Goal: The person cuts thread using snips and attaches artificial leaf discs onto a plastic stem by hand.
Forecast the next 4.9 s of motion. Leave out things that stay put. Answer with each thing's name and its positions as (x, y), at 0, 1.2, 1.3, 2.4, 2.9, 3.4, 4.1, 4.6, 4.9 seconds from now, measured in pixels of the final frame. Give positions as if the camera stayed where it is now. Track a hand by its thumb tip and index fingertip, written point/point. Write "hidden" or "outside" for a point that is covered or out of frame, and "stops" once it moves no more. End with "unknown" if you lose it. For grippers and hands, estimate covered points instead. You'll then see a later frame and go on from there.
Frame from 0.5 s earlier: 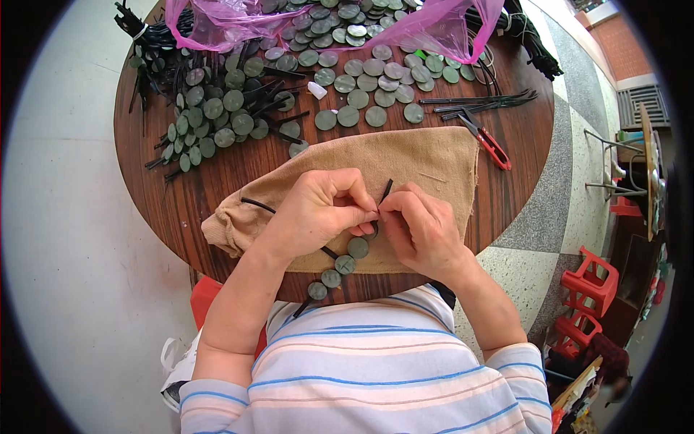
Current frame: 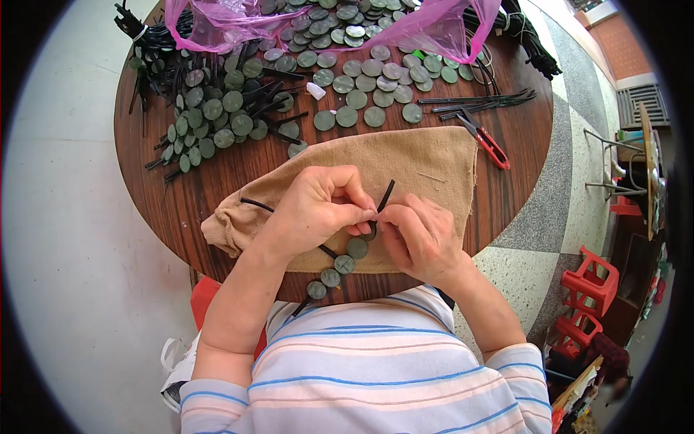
left hand: (372, 212)/(362, 210) (371, 210)/(366, 211) (371, 211)/(366, 211) (371, 215)/(366, 213) (373, 211)/(365, 212) (371, 208)/(366, 207) (363, 196)/(362, 195) (351, 184)/(346, 180) (402, 313)/(404, 309)
right hand: (385, 225)/(385, 217) (385, 217)/(387, 207) (385, 217)/(386, 206) (388, 218)/(391, 210) (382, 218)/(377, 199) (384, 215)/(384, 204) (369, 204)/(367, 190) (367, 197)/(368, 196) (401, 172)/(399, 157)

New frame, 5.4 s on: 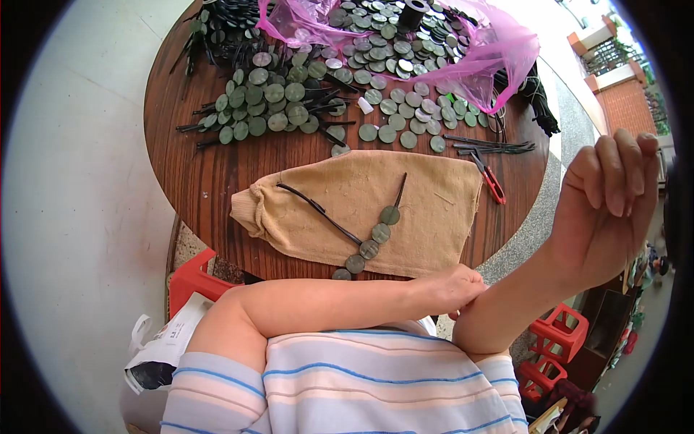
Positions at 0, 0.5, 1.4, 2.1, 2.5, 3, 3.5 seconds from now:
left hand: (489, 289)/(477, 308) (494, 279)/(485, 302) (393, 220)/(398, 203) (389, 211)/(391, 202) (390, 208)/(389, 204) stops
right hand: (655, 167)/(652, 144) (576, 110)/(560, 80) (408, 213)/(411, 203) (404, 206)/(408, 206) (409, 203)/(412, 195) (402, 211)/(403, 203) (398, 205)/(402, 201)

